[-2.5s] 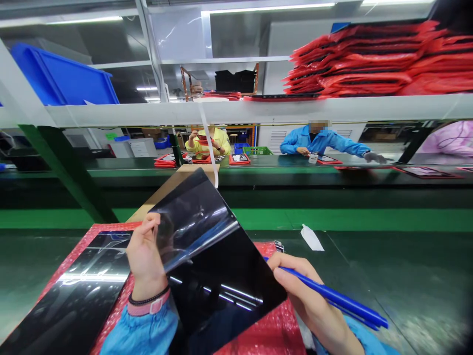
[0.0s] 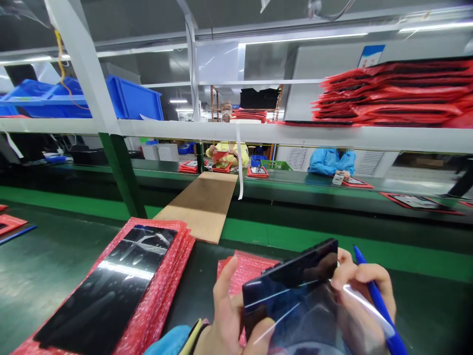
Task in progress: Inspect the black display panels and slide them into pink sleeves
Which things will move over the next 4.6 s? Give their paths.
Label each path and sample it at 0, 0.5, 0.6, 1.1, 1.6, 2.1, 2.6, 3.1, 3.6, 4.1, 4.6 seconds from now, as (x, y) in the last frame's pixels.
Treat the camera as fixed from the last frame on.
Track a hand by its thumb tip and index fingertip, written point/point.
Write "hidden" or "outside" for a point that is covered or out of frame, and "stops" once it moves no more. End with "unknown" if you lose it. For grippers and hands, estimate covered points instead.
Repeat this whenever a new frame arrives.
black display panel with clear film: (296, 311) (289, 302) (287, 303) (280, 306) (280, 306) (281, 317) (262, 340) (254, 345) (238, 344) (113, 294) (108, 292)
blue pen tool: (378, 301) (357, 293) (355, 293) (363, 285) (360, 284) (332, 284) (312, 313) (301, 331) (332, 312) (312, 274) (330, 289)
pink bubble sleeve: (240, 276) (240, 276) (240, 276) (240, 276) (240, 276) (240, 276) (240, 276) outside outside (119, 302) (114, 298)
left hand: (253, 320)/(227, 261) (270, 337)/(240, 253) (269, 332)/(246, 253) (232, 254)/(234, 227) (233, 248)/(237, 224) (237, 244)/(238, 228) (225, 313)/(216, 318) (227, 307)/(216, 323) (228, 312)/(227, 277) (106, 273)/(112, 249) unknown
right hand: (339, 286)/(357, 280) (315, 263)/(328, 259) (312, 262)/(325, 258) (323, 256)/(331, 250) (319, 255)/(325, 248) (299, 263)/(307, 245) (292, 295)/(294, 283) (280, 306)/(286, 280) (309, 279)/(308, 265) (296, 263)/(297, 264) (312, 271)/(310, 263)

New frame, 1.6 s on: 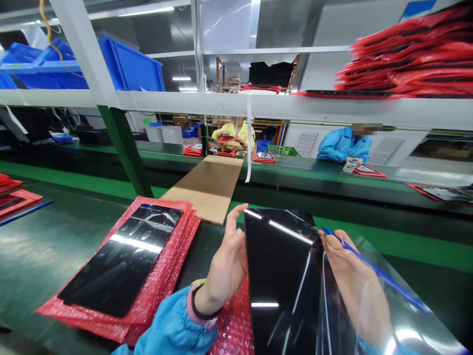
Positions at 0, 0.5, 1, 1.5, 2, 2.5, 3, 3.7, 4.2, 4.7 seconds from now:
black display panel with clear film: (288, 286) (289, 296) (266, 312) (258, 316) (243, 315) (125, 264) (120, 262) (113, 259) stops
blue pen tool: (375, 270) (345, 269) (318, 293) (305, 307) (338, 293) (317, 257) (335, 272) (362, 352) (327, 325) hidden
pink bubble sleeve: (236, 320) (236, 320) (236, 320) (265, 334) (246, 336) (131, 271) (126, 268) (120, 263) stops
left hand: (243, 229)/(245, 205) (245, 225)/(246, 209) (231, 287)/(221, 290) (233, 282)/(222, 295) (235, 287)/(233, 255) (117, 245)/(121, 224) unknown
right hand: (331, 240)/(338, 233) (310, 247)/(318, 230) (297, 276)/(300, 264) (285, 284)/(292, 262) (316, 262)/(316, 249) (302, 247)/(301, 247) (319, 255)/(316, 247) (315, 305)/(308, 313) (336, 335)/(316, 310) (257, 268)/(254, 251)

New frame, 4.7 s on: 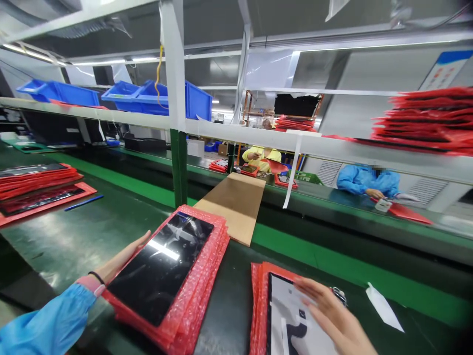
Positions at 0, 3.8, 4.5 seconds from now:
black display panel with clear film: (163, 264) (253, 217) (252, 214)
pink bubble sleeve: (169, 268) (250, 221) (249, 218)
stack of panels and pink sleeves: (171, 278) (247, 224) (248, 222)
left hand: (159, 232)/(168, 249) (215, 208)/(215, 216) (225, 197)/(230, 204)
right hand: (308, 303)/(296, 283) (282, 210)/(282, 214) (267, 220)/(261, 225)

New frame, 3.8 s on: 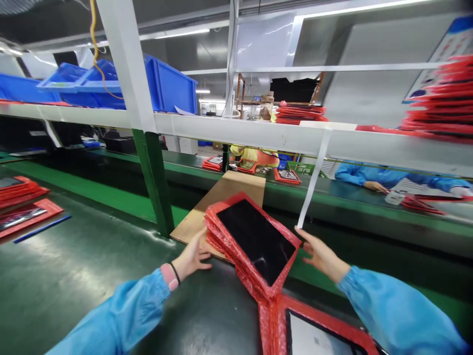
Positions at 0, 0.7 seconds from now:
left hand: (208, 229)/(209, 237) (219, 212)/(226, 221)
right hand: (293, 225)/(291, 228) (275, 241)/(268, 245)

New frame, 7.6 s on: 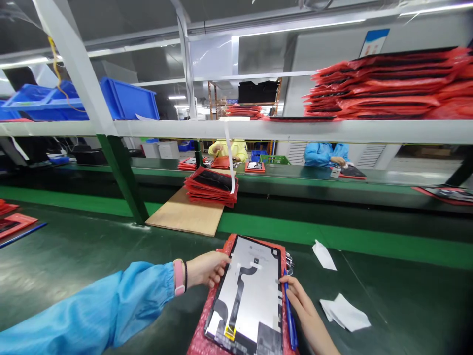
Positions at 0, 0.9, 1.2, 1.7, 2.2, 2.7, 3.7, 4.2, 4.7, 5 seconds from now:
black display panel with silver back and ribbon cable: (249, 296) (246, 235) (245, 236) (242, 240) (241, 245) (246, 246) (260, 243) (262, 243) (251, 234) (229, 216)
blue pen tool: (290, 311) (314, 278) (324, 276) (328, 291) (336, 285) (326, 281) (329, 266) (326, 282) (317, 281) (290, 288)
right hand: (285, 286)/(279, 283) (284, 247)/(273, 245) (272, 248)/(287, 271) (276, 254)/(294, 283) (298, 239)/(288, 242) (279, 248)/(282, 254) (302, 246)/(274, 247) (306, 267)/(277, 244) (290, 253)/(272, 229) (255, 268)/(268, 227)

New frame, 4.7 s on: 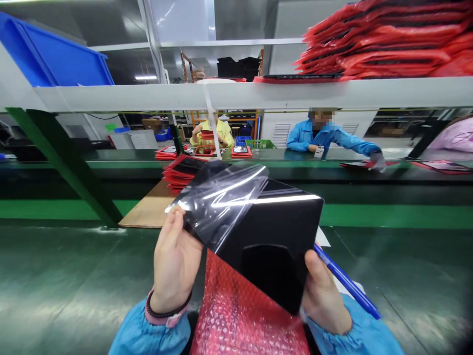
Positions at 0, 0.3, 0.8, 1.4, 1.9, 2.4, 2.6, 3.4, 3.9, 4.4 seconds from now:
black display panel with silver back and ribbon cable: (251, 229) (221, 209) (219, 233) (212, 245) (229, 266) (228, 265) (225, 261) (255, 281) (262, 270) (259, 274)
blue pen tool: (346, 281) (310, 294) (337, 300) (359, 306) (320, 310) (308, 292) (307, 296) (369, 294) (336, 253) (329, 246)
left hand: (181, 209)/(185, 208) (154, 210)/(159, 209) (150, 206)/(154, 208) (151, 206)/(152, 212) (171, 222)/(188, 224) (167, 229)/(183, 231) (167, 234)/(183, 235) (204, 273)/(171, 239) (239, 312)/(187, 223) (204, 239)/(218, 209)
right hand: (307, 249)/(275, 218) (261, 274)/(269, 216) (269, 268)/(258, 255) (281, 260)/(268, 265) (254, 292)/(248, 253) (254, 296)/(281, 227) (261, 289)/(280, 254) (315, 274)/(342, 281) (297, 234)/(307, 218) (288, 227)/(294, 213)

